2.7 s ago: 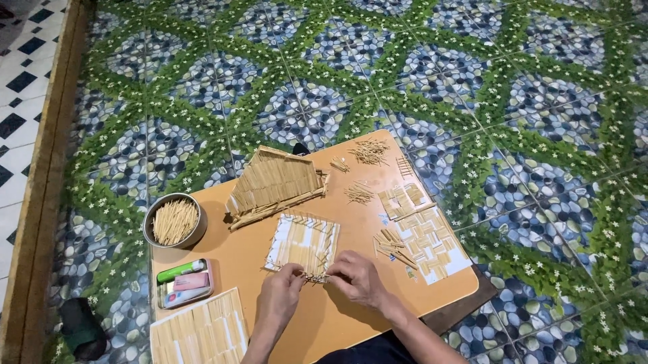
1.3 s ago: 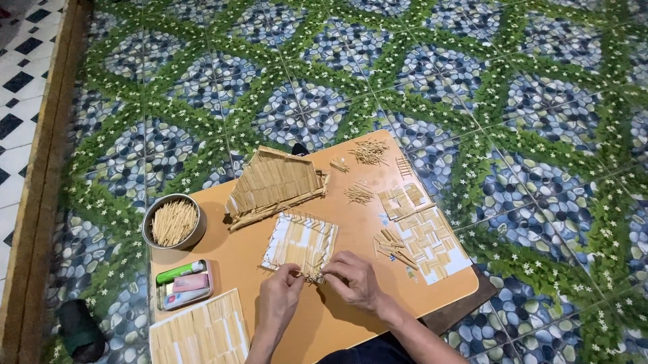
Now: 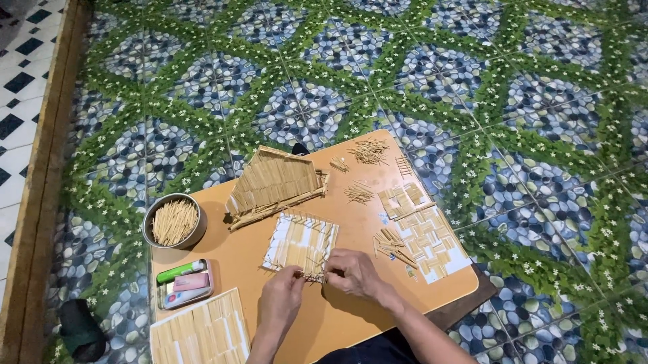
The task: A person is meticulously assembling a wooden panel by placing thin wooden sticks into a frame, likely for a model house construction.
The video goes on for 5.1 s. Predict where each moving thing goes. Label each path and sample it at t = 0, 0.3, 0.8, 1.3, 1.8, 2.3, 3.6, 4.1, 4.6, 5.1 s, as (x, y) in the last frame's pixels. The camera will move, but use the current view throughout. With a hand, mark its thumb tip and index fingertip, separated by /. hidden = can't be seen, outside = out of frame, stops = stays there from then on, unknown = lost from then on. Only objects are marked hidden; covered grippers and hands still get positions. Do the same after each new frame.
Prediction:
right hand: (329, 276)/(332, 275) (329, 276)/(333, 276) (331, 274)/(333, 276) (329, 279)/(333, 278) (330, 270)/(328, 267) (338, 261)/(336, 259) (332, 267)/(331, 263) (332, 266)/(334, 267) (337, 269)/(337, 268) (338, 268)/(339, 267)

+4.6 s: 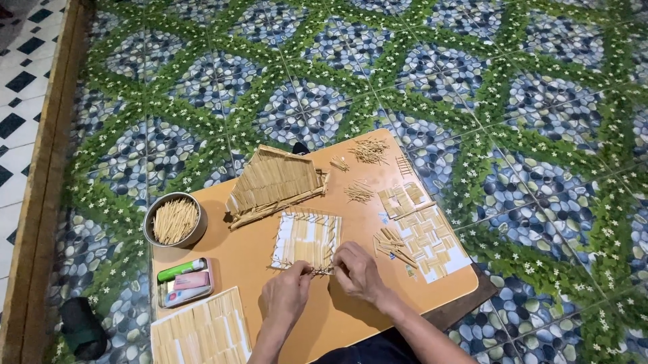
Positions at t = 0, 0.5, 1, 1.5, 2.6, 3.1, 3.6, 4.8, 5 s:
right hand: (337, 268)/(337, 266) (338, 266)/(339, 266) (340, 266)/(342, 268) (340, 265)/(342, 268) (328, 268)/(319, 264) (328, 270)/(321, 265) (337, 267)/(336, 262) (334, 267)/(333, 268) (335, 267)/(332, 268)

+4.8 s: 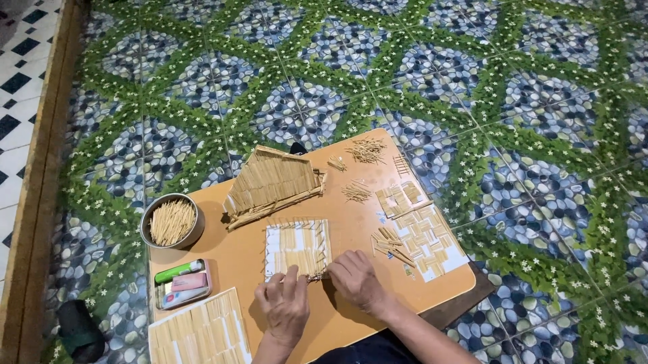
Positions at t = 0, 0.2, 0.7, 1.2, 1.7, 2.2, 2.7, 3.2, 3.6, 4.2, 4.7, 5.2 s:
left hand: (299, 280)/(301, 275) (300, 280)/(299, 276) (300, 278)/(301, 271) (303, 281)/(302, 273) (301, 280)/(301, 277) (301, 279)/(300, 274) (302, 279)/(301, 272) (303, 279)/(301, 274) (304, 281)/(301, 270) (320, 299)/(315, 291) (319, 309)/(315, 296) (284, 312)/(273, 290)
right hand: (330, 269)/(329, 270) (330, 269)/(328, 270) (331, 271)/(329, 269) (329, 271)/(329, 270) (330, 274)/(331, 274) (328, 274)/(334, 277) (329, 277)/(330, 277) (330, 277)/(334, 278) (332, 278)/(334, 279) (329, 280)/(332, 281) (329, 281)/(331, 281) (337, 245)/(335, 228)

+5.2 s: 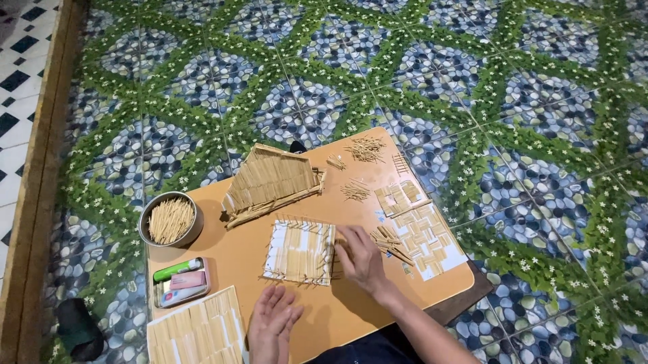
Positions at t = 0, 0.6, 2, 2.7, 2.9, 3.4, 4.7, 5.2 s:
square stick panel with railing: (300, 251) (299, 247) (296, 230) (290, 231) (284, 232) (288, 233) (296, 247) (302, 246)
left hand: (285, 312)/(273, 290) (276, 281)/(285, 277) (293, 260)/(292, 262) (280, 257)/(286, 258) (272, 258)/(280, 259) (261, 253)/(277, 253) (268, 259)/(277, 264) (278, 259)/(280, 268)
right hand: (339, 245)/(337, 228) (334, 227)/(334, 226) (336, 248)/(331, 246) (350, 243)/(349, 244) (344, 248)/(336, 242) (345, 252)/(344, 244) (352, 262)/(355, 263) (345, 279)/(338, 266)

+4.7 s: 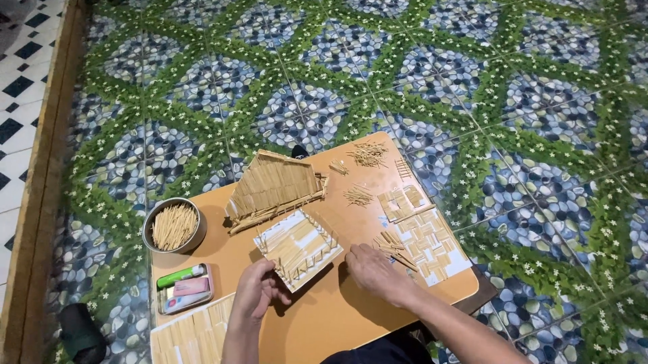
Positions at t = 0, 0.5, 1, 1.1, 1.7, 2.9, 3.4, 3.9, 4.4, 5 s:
square stick panel with railing: (298, 250) (303, 249) (301, 241) (301, 241) (300, 239) (304, 237) (305, 238) stops
left hand: (270, 262)/(279, 267) (280, 263)/(282, 272) (276, 279)/(269, 257) (280, 284)/(276, 261) (291, 275)/(291, 265) stops
right hand: (353, 265)/(357, 266) (347, 282)/(340, 269) (332, 269)/(326, 263) (327, 269)/(325, 265) (315, 256)/(311, 258) (310, 255)/(311, 258) (312, 257)/(312, 261) (311, 258)/(311, 261) (317, 276)/(314, 278) (310, 277)/(308, 276)

